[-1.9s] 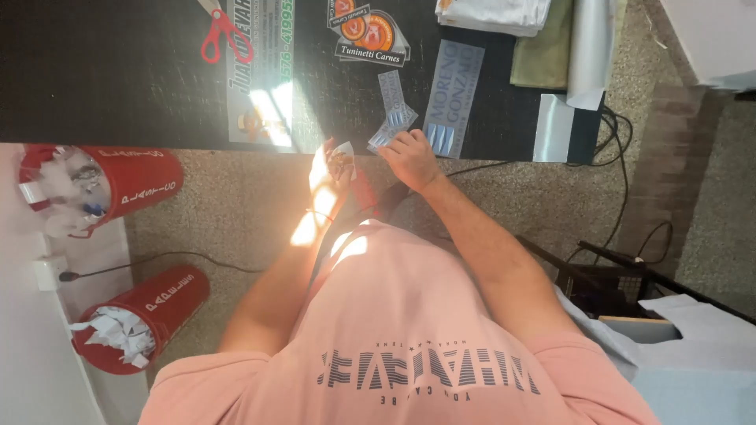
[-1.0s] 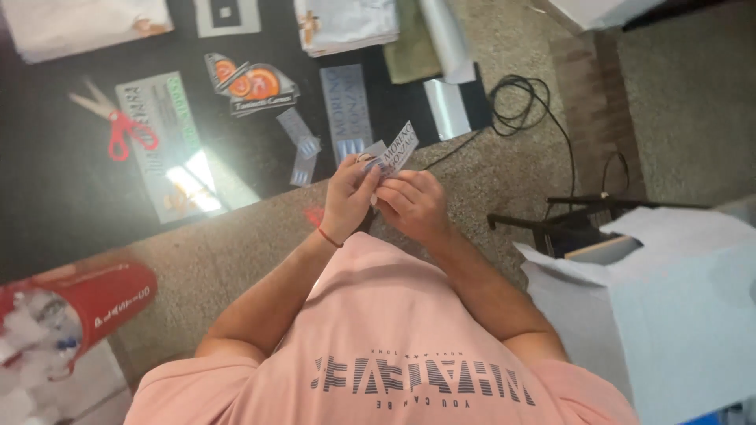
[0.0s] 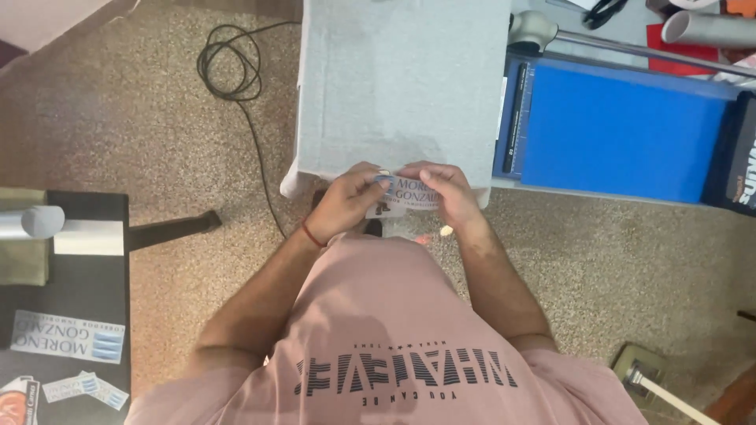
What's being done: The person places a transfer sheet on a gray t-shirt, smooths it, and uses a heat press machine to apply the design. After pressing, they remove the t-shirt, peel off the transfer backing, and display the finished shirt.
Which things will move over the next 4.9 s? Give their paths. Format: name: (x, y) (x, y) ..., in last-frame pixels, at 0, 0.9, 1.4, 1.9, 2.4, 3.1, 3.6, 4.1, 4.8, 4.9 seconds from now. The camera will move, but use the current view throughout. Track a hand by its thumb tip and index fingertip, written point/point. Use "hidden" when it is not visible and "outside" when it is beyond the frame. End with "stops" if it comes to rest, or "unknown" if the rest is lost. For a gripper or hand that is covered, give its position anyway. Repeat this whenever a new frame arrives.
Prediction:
small Moreno Gonzalo logo transfer: (408, 191) (359, 20) (355, 18) stops
cartoon carpenter transfer: (385, 208) (412, 114) (412, 114) (412, 114) (412, 114) (412, 114) (418, 115) (462, 47) (470, 34) (471, 34)
left hand: (388, 177)/(392, 183) (344, 31)/outside (382, 66)/(354, 26) (381, 66)/(353, 28) (385, 67)/(351, 24) (385, 66)/(348, 24) (432, 79)/(400, 18) (407, 79)/(376, 34) (388, 83)/(355, 37) (388, 84)/(356, 37)
right hand: (417, 172)/(400, 173) (355, 43)/outside (356, 45)/outside (355, 44)/outside (353, 45)/outside (354, 42)/outside (423, 145)/(422, 112) (459, 73)/(461, 50) (438, 79)/(458, 53) (438, 80)/(459, 52)

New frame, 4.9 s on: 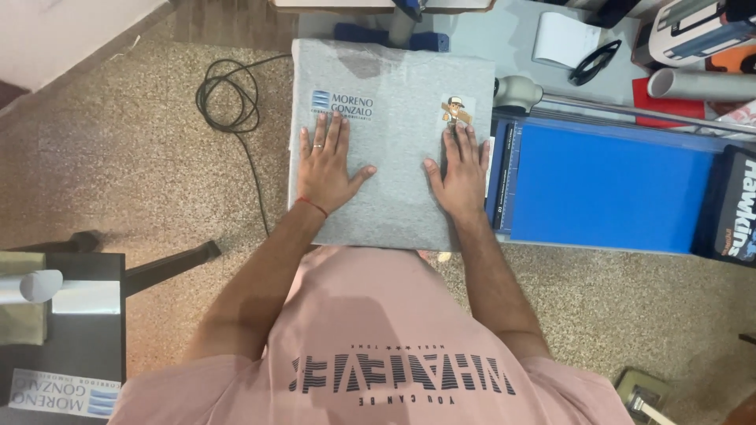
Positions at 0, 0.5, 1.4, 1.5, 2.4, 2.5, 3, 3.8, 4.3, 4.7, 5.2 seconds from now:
left hand: (377, 167)/(346, 121) (378, 162)/(347, 117) outside/(397, 402) outside/(400, 412) outside outside/(325, 417) (300, 243)/(292, 234) (283, 220)/(284, 213) (372, 167)/(347, 122) (377, 163)/(349, 120) (376, 162)/(348, 121)
right hand: (424, 160)/(445, 132) (423, 161)/(443, 135) (429, 162)/(451, 141) (429, 162)/(450, 141) (428, 161)/(453, 135) (440, 162)/(457, 140) (469, 254)/(475, 251) (474, 227)/(484, 215) (419, 163)/(443, 129) (419, 163)/(442, 134) (422, 164)/(442, 139)

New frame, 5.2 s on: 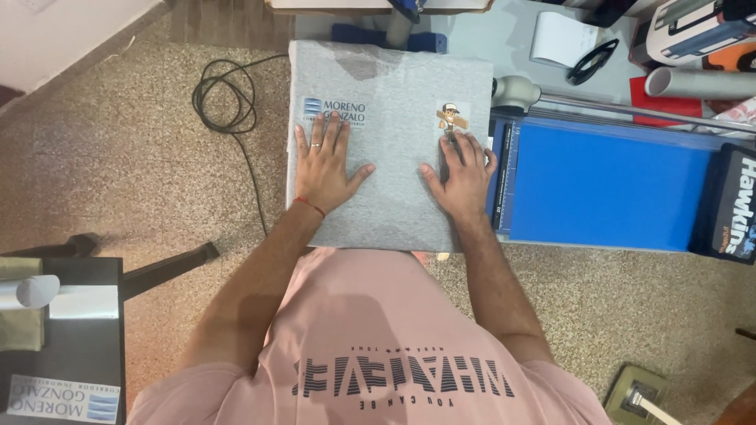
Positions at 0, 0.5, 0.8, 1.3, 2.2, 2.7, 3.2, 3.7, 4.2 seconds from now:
white and blue heat press head with lever: (383, 5) (383, 5) (383, 5) (383, 5) (383, 5) (383, 5) (383, 5) (383, 5) outside
right hand: (421, 166)/(441, 141) (422, 165)/(441, 141) (423, 164)/(442, 142) (424, 163)/(443, 142) (423, 164)/(442, 143) (423, 163)/(443, 140) (424, 164)/(445, 140) (434, 201)/(449, 179) (415, 232)/(435, 214)

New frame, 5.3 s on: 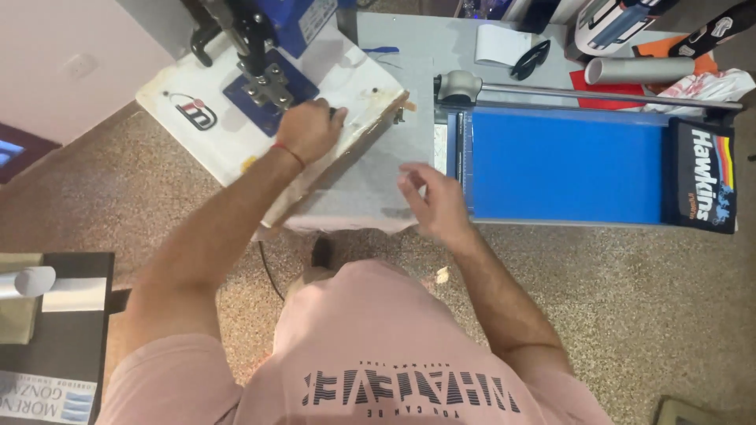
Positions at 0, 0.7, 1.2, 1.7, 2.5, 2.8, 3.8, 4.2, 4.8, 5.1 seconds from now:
white and blue heat press head with lever: (272, 94) (347, 118) (352, 117) (333, 120) (329, 127) (329, 134) (334, 137) (341, 120) stops
left hand: (348, 112)/(325, 120) (280, 91)/(265, 85) (282, 91)/(271, 85) (285, 92)/(276, 86) (290, 94)/(277, 88) (288, 97)/(275, 90) (332, 95)/(326, 114) (336, 84)/(330, 88) (342, 92)/(333, 94) (337, 92)/(333, 94)
right hand: (398, 183)/(399, 171) (413, 108)/(420, 84) unknown

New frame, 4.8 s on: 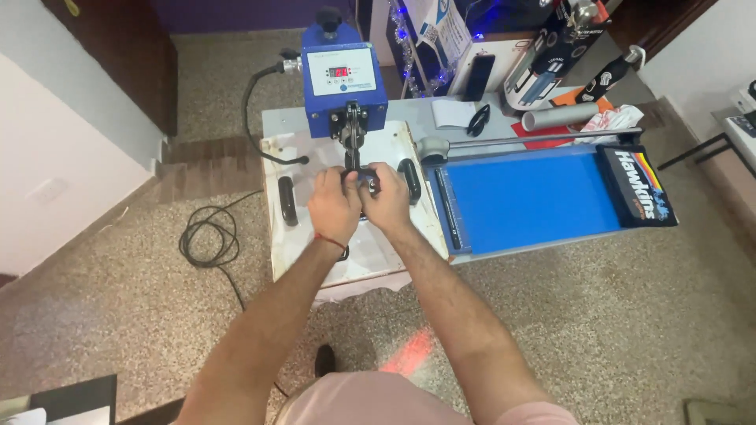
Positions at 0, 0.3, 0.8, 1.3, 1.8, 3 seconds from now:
left hand: (355, 173)/(345, 176) (354, 174)/(347, 176) (343, 164)/(346, 178) (340, 162)/(345, 183) (348, 169)/(350, 177) (352, 174)/(348, 177)
right hand: (365, 181)/(366, 170) (369, 180)/(366, 172) (366, 155)/(366, 184) (362, 159)/(364, 182) (360, 169)/(359, 179) (362, 173)/(360, 177)

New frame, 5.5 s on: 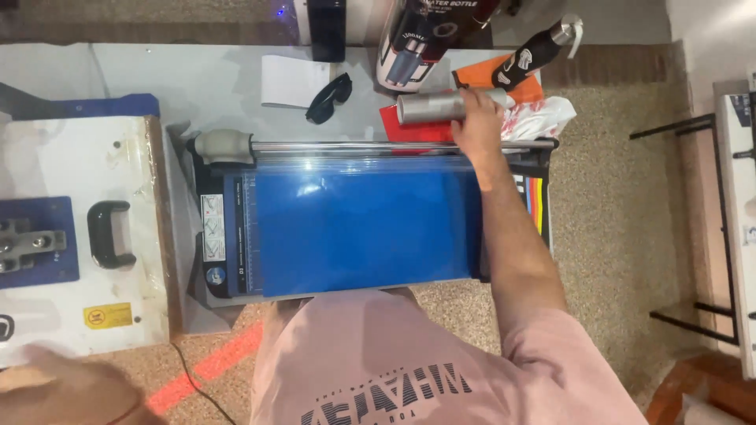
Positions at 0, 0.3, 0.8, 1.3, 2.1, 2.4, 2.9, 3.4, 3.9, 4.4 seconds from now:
gray vinyl roll: (451, 106) (455, 106) (487, 43) (481, 37) (469, 57) stops
white receipt pad: (294, 81) (294, 81) (294, 81) (294, 81) (291, 92) (278, 90) (357, 170) (387, 214) (410, 219) (406, 207)
left hand: (29, 346)/(33, 390) (307, 264)/(304, 256) (348, 221)/(333, 192) (334, 194)/(331, 181) (283, 125)/(286, 69) (284, 126)/(255, 76) (339, 191)/(315, 123) (344, 220)/(353, 182) (384, 228)/(390, 217) (411, 257)/(389, 208)
right hand: (455, 121)/(460, 89) (458, 123)/(451, 96) (456, 68)/(484, 47) (448, 69)/(478, 51) (402, 131)/(405, 121) (367, 145)/(372, 126) (391, 174)/(384, 163) (416, 262)/(389, 248) (425, 242)/(426, 242) (427, 230)/(454, 200)

